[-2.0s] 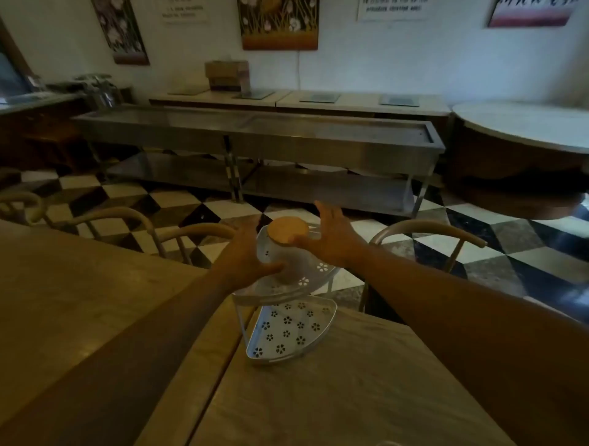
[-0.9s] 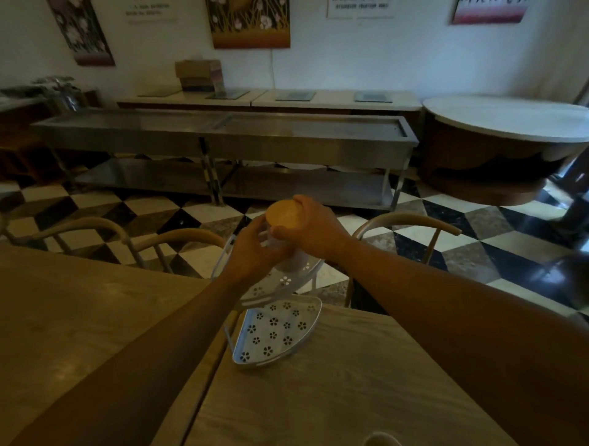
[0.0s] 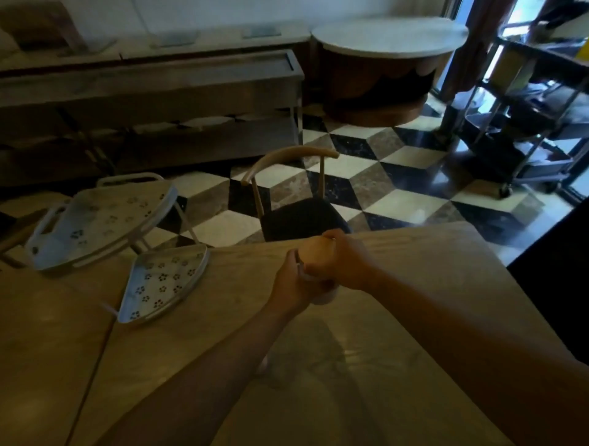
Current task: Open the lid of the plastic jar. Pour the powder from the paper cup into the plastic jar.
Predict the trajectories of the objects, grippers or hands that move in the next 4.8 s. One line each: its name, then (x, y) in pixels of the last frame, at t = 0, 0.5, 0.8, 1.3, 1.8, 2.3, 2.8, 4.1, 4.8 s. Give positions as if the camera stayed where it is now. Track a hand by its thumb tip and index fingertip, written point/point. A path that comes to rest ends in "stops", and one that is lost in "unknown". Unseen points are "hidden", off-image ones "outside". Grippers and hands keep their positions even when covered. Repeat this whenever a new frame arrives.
clear plastic jar: (320, 280) (319, 343) (314, 355) (314, 359) (315, 353) (327, 353) stops
round wooden lid: (315, 251) (325, 328) (322, 342) (324, 347) (324, 336) (370, 328) (383, 363) hidden (378, 384)
white paper cup: (260, 364) (260, 364) (260, 364) (260, 364) (260, 364) (260, 364) (260, 364) (260, 364) (248, 356)
left hand: (337, 282)/(310, 252) (339, 354)/(321, 326) (336, 356)/(316, 335) (339, 370)/(317, 340) (341, 373)/(318, 343) (342, 372)/(316, 337) (343, 374)/(316, 338) (332, 385)/(306, 343) (250, 389)/(227, 358)
right hand: (304, 273)/(324, 234) (312, 354)/(330, 309) (311, 366)/(327, 321) (315, 370)/(328, 324) (312, 358)/(327, 316) (362, 337)/(376, 318) (368, 380)/(390, 344) (338, 360)/(343, 321) (244, 387)/(245, 345)

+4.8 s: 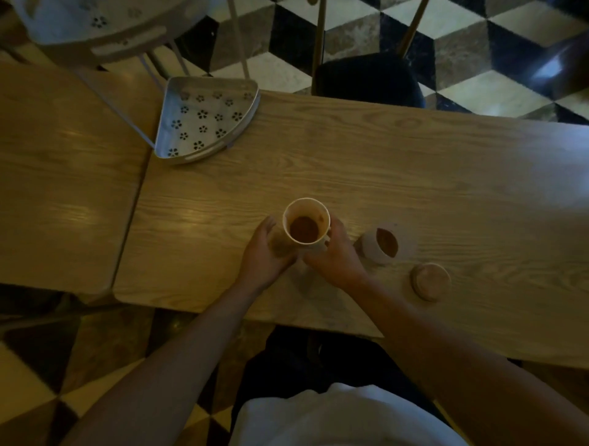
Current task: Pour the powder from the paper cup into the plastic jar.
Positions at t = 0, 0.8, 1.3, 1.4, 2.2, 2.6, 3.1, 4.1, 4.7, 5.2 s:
clear plastic jar: (383, 245) (383, 245) (386, 242) (387, 241) (378, 239) (378, 239) (377, 240) (377, 239) stops
white paper cup: (306, 225) (419, 162) (449, 236) (444, 240) (428, 235) (432, 234) (422, 234) (416, 233) (411, 235) (408, 234)
left hand: (302, 257)/(277, 221) (347, 238)/(337, 200) (394, 274)/(383, 226) (395, 274)/(387, 226) (389, 268)/(375, 222) (385, 266)/(373, 221) (386, 267)/(377, 222) (388, 266)/(379, 223) stops
right hand: (301, 255)/(307, 213) (395, 184)/(434, 150) (444, 266)/(464, 218) (442, 270)/(456, 219) (433, 260)/(431, 210) (434, 258)/(432, 208) (427, 256)/(422, 203) (419, 255)/(412, 200) (415, 256)/(415, 206) (411, 251)/(408, 208)

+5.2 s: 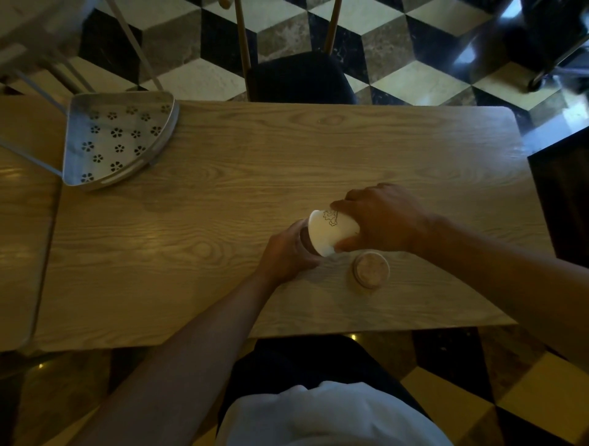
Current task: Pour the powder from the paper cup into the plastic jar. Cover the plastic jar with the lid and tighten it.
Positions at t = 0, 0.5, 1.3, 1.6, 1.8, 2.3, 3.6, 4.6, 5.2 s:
clear plastic jar: (307, 238) (306, 238) (306, 239) (312, 238) (311, 238) (316, 238) (317, 238) (313, 240) (311, 250)
round wooden lid: (371, 269) (371, 269) (371, 269) (371, 269) (371, 269) (371, 269) (371, 268) (335, 213) (322, 235)
white paper cup: (332, 231) (330, 231) (332, 231) (348, 234) (350, 236) (375, 215) (400, 201) stops
left hand: (323, 262)/(312, 219) (323, 262)/(311, 221) (322, 264)/(311, 220) (325, 265)/(306, 220) (323, 264)/(304, 221) (326, 265)/(306, 223) (324, 265)/(310, 225) (323, 266)/(306, 232) (321, 262)/(309, 226)
right hand: (332, 248)/(327, 205) (329, 246)/(331, 206) (334, 248)/(335, 203) (350, 259)/(339, 209) (359, 259)/(345, 211) (371, 243)/(379, 199) (353, 277)/(377, 252) (327, 236)/(350, 196) (321, 259)/(340, 217)

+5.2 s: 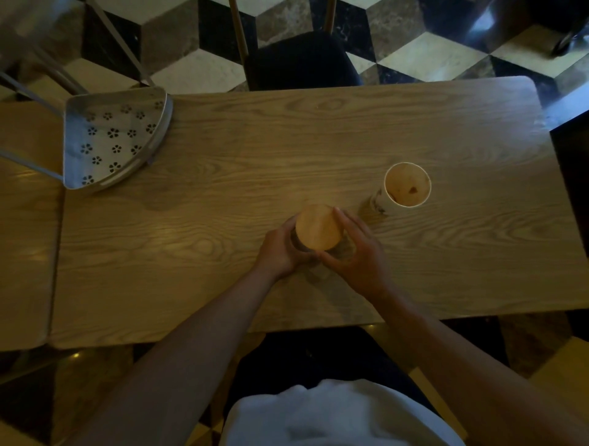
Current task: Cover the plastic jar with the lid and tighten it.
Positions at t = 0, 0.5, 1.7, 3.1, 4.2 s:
left hand: (321, 255)/(308, 218) (323, 257)/(309, 218) (321, 246)/(309, 223) (317, 256)/(304, 230) (318, 261)/(300, 215)
right hand: (319, 253)/(339, 209) (319, 252)/(337, 209) (286, 213)/(293, 186) (284, 219)/(283, 197) (339, 254)/(336, 212)

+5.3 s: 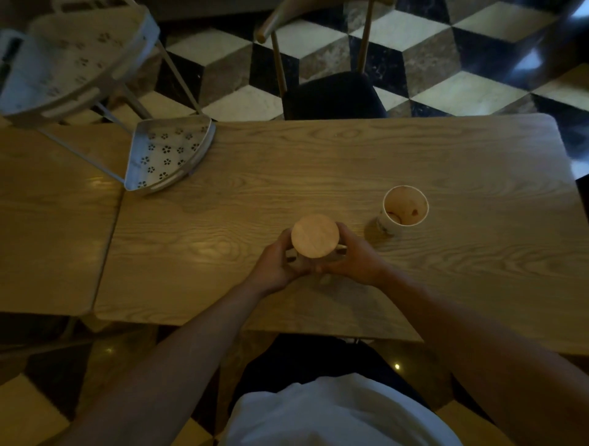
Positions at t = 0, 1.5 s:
clear plastic jar: (313, 255) (290, 251)
round wooden lid: (315, 235) (294, 238)
left hand: (321, 268)/(304, 229) (287, 261)/(282, 228)
right hand: (318, 270)/(322, 224) (282, 263)/(304, 226)

